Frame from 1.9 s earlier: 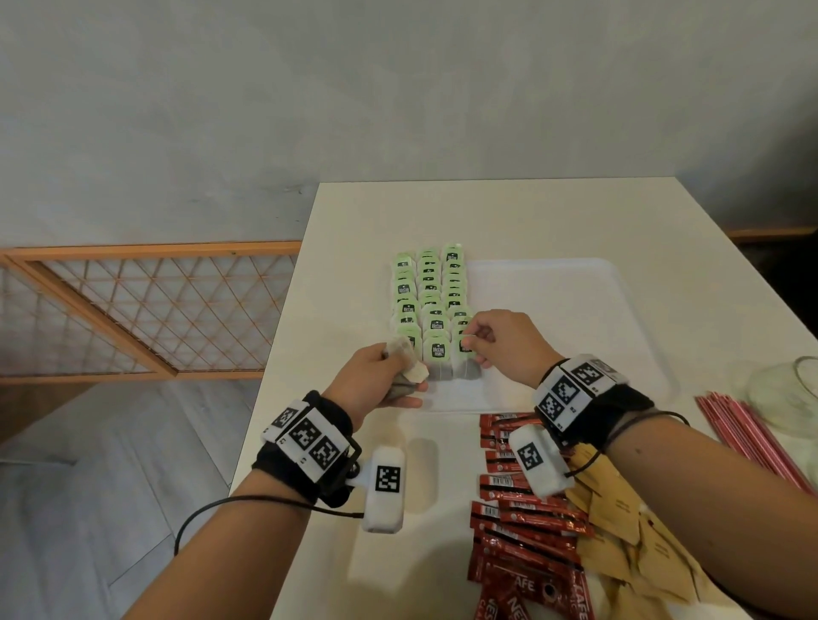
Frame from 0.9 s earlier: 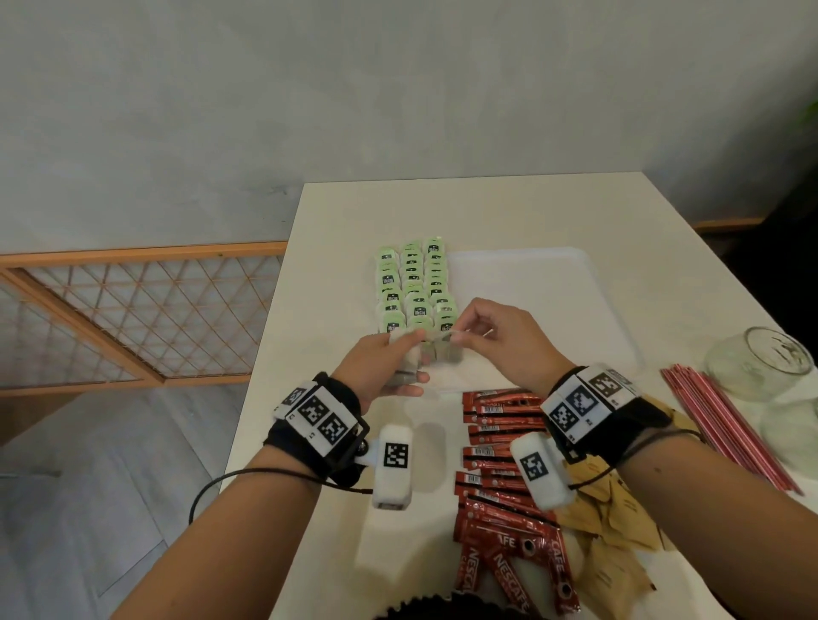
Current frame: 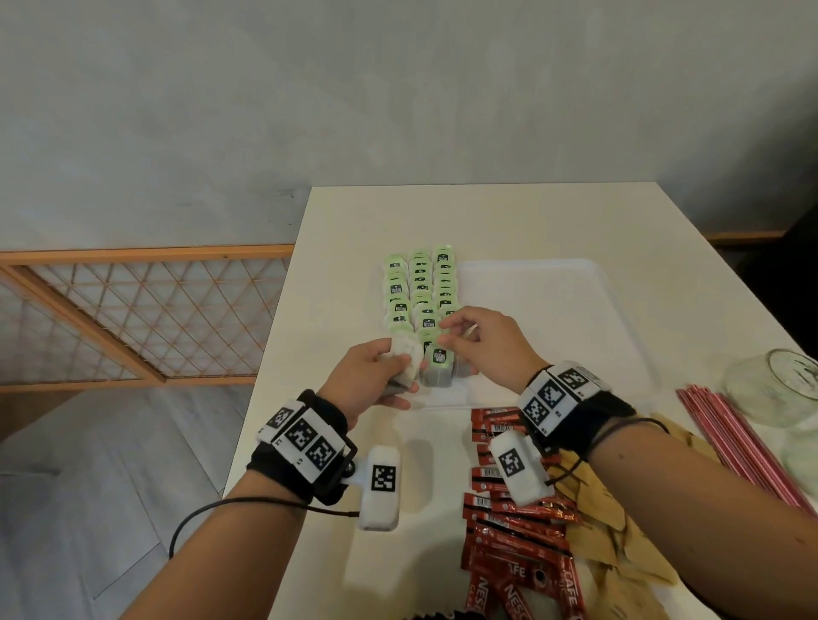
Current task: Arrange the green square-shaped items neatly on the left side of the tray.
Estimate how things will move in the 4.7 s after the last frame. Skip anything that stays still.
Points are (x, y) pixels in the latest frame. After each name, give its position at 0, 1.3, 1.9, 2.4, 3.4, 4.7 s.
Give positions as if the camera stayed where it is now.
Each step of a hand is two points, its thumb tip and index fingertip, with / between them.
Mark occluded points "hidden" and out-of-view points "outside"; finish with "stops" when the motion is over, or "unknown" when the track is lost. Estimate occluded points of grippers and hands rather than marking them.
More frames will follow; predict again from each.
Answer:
green square packet: hidden (447, 355) (422, 377) (407, 361) hidden (434, 353)
bunch of green square packets: (406, 357) (435, 367) (367, 347) (376, 346) hidden hidden
left hand: (407, 356)/(417, 352) (460, 359)/(456, 375) (360, 335)/(370, 350) (370, 349)/(374, 339) (468, 363)/(462, 376) (445, 353)/(424, 339)
right hand: (440, 336)/(441, 328) (457, 342)/(465, 354) (423, 367)/(426, 370) (409, 345)/(413, 339) (475, 358)/(480, 355) (450, 347)/(464, 357)

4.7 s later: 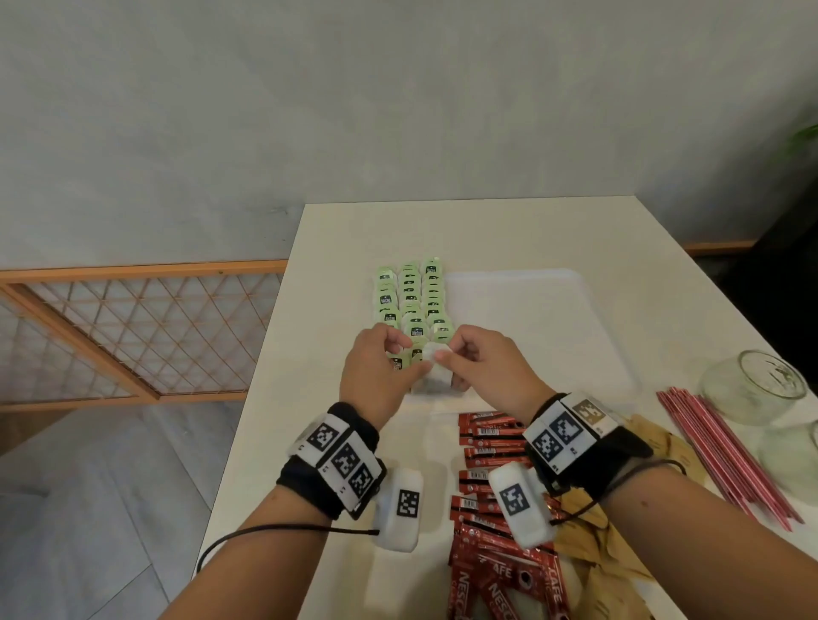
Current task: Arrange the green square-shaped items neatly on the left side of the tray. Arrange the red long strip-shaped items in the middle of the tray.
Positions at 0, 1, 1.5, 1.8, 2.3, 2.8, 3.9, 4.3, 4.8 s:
green square packet: (436, 354) (434, 376) (424, 378) stops
bunch of red Nescafe sachets: (505, 560) (505, 560) (505, 560) (505, 560) (505, 560) (507, 561) (526, 526) (516, 515) (481, 416)
red Nescafe sachet: hidden hidden hidden hidden (558, 608) (569, 600) (558, 567) (576, 565) (537, 452)
left hand: (430, 359)/(410, 346) (408, 380)/(402, 363) (408, 382)/(413, 370) (429, 392)/(425, 381) (493, 552)/(434, 529) (465, 557)/(442, 544) (513, 516)/(502, 488) (504, 512)/(494, 515) (487, 421)/(488, 453)
right hand: (435, 353)/(449, 362) (442, 371)/(445, 370) (448, 371)/(458, 362) (453, 382)/(464, 369) (516, 488)/(532, 486) (551, 558)/(574, 548) (548, 542)/(570, 551) (556, 565)/(586, 568) (558, 460)/(547, 445)

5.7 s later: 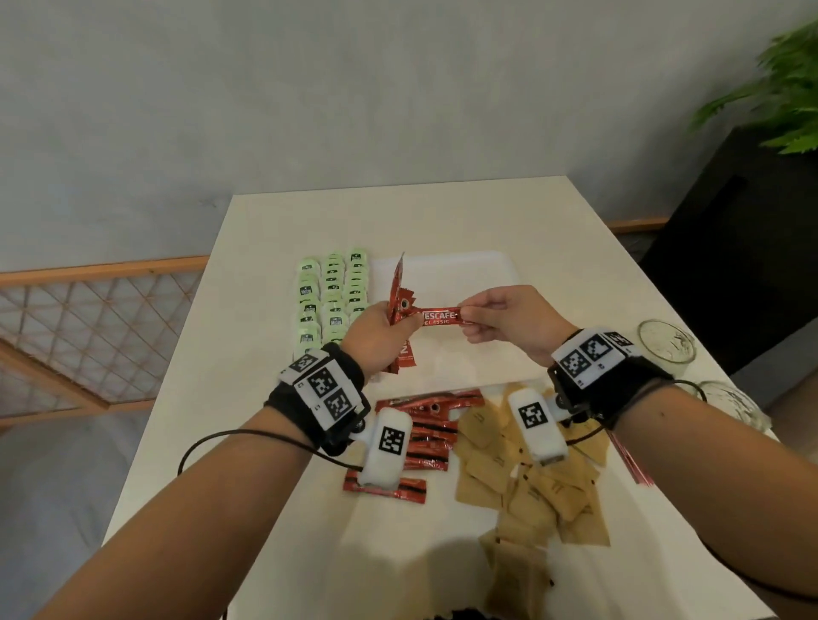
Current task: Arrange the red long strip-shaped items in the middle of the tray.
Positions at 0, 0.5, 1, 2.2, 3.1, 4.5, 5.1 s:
bunch of red Nescafe sachets: (400, 317) (333, 263) (321, 257) (368, 304) (328, 271) (397, 314) (378, 298)
red Nescafe sachet: (441, 316) (418, 277) (390, 266) stops
red Nescafe sachet: hidden hidden hidden (412, 298) (418, 289) (396, 272) (396, 272)
left hand: (422, 311)/(417, 321) (351, 266)/(345, 277) (341, 272)/(333, 281) (397, 291)/(397, 296) (353, 254)/(350, 268) (438, 329)/(415, 335) (408, 299)/(402, 315)
right hand: (463, 313)/(459, 313) (442, 275)/(440, 274) (405, 261)/(419, 257) (424, 295)/(424, 300) (438, 283)/(439, 287) (417, 299)/(418, 305) (430, 311)/(427, 311)

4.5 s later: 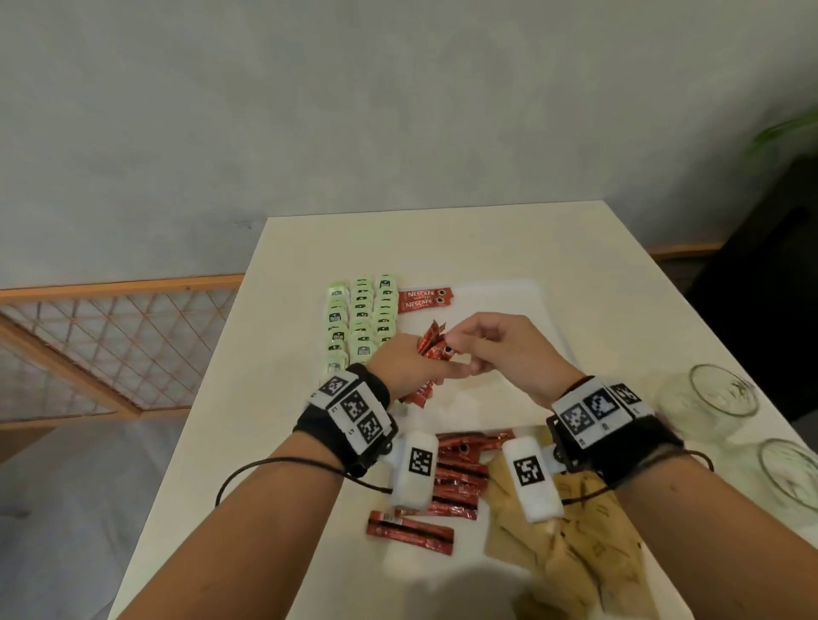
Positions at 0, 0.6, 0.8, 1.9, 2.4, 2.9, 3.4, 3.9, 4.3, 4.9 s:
bunch of red Nescafe sachets: (428, 352) (409, 334) (413, 331) (360, 296) (392, 312) (413, 337) (383, 319) (401, 306) (358, 292) (352, 288)
red Nescafe sachet: (438, 349) (451, 351) (445, 350) (423, 308) stops
red Nescafe sachet: hidden hidden hidden hidden hidden (427, 333) (431, 338) (421, 337) (434, 328) (425, 313)
left hand: (471, 367)/(446, 372) (441, 336)/(433, 351) (440, 336)/(436, 353) (376, 297)/(381, 303) (413, 313)/(413, 312) (428, 323)/(434, 346) (406, 328)/(400, 328) (416, 318)/(411, 312) (373, 299)/(373, 304) (368, 296)/(368, 301)
right hand: (450, 336)/(450, 341) (463, 350)/(459, 348) (453, 347)/(454, 351) (437, 308)/(450, 307) (439, 284)/(439, 302) (445, 313)/(444, 318) (475, 316)/(451, 320) (427, 336)/(432, 342) (456, 318)/(455, 326) (440, 308)/(460, 300)

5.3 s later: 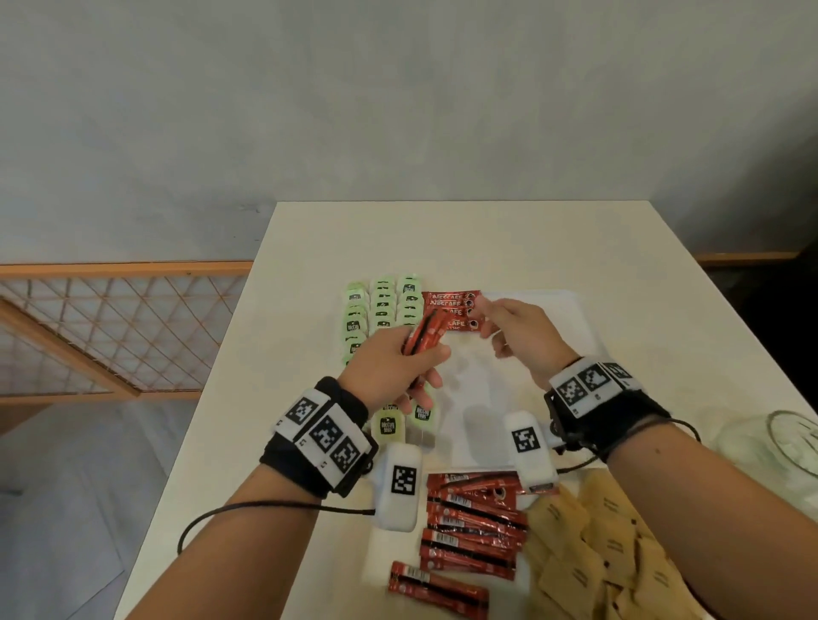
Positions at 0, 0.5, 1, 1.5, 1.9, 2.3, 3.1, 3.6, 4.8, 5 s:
bunch of red Nescafe sachets: (426, 336) (433, 362) (402, 350) (403, 345) (408, 327) (386, 303) (410, 320) hidden hidden hidden
red Nescafe sachet: hidden (482, 375) (478, 394) (475, 398) (463, 363) (465, 352) (456, 333) stops
red Nescafe sachet: hidden hidden hidden hidden hidden hidden hidden hidden (410, 311) (394, 303)
left hand: (447, 345)/(439, 352) (460, 354)/(461, 368) (423, 365)/(426, 370) (436, 367)/(429, 370) (433, 347)/(424, 354) (406, 312)/(407, 316) (426, 328)/(431, 332) (466, 378)/(466, 382) (416, 310)/(411, 330) (395, 318)/(399, 323)
right hand: (480, 296)/(474, 318) (509, 337)/(489, 344) (512, 365)/(492, 354) (494, 420)/(482, 379) (469, 351)/(476, 354) (489, 345)/(492, 347) (479, 307)/(493, 311) (481, 347)/(473, 361) (493, 355)/(502, 363) (477, 345)/(493, 351)

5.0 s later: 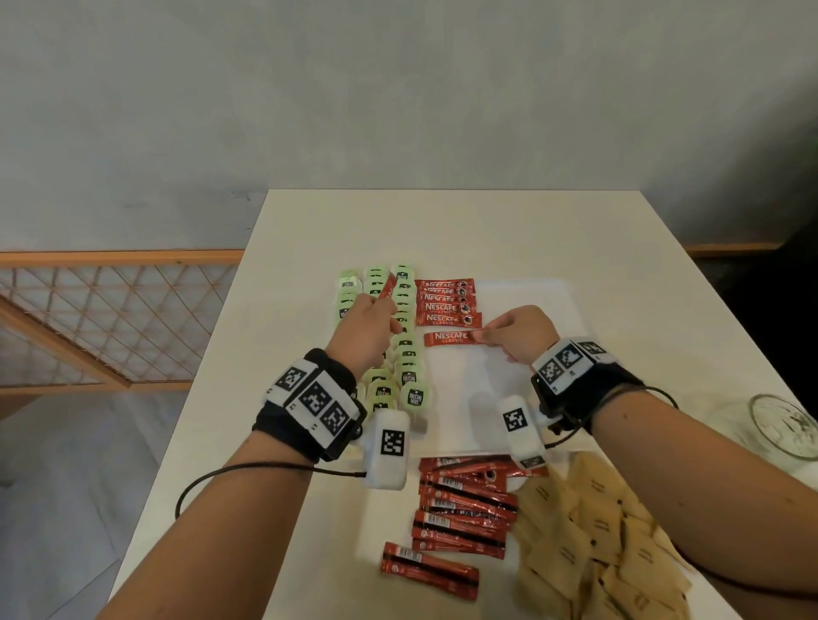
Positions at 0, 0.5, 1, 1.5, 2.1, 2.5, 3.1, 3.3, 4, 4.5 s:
red Nescafe sachet: (387, 289) (392, 301) (433, 330) (436, 332) (467, 323) (452, 348) (460, 341) (453, 345) stops
pile of red Nescafe sachets: (465, 508) (465, 508) (465, 508) (465, 508) (465, 508) (465, 508) (465, 508) (465, 508) (480, 517) (477, 504)
left hand: (388, 304)/(392, 310) (393, 305)/(404, 323) (439, 339)/(436, 347) (463, 330)/(459, 327) (419, 302)/(418, 304) (412, 305)/(414, 309) (449, 344)/(443, 343) (462, 445)/(458, 431) (464, 564)/(457, 506) (461, 527)/(448, 502)
right hand: (470, 332)/(485, 338) (457, 318)/(482, 329) (449, 320)/(452, 325) (453, 345)/(458, 339) (500, 323)/(501, 328) (475, 345)/(487, 346) (477, 349)/(492, 343) (489, 425)/(490, 412) (497, 534)/(492, 485) (502, 499)/(499, 489)

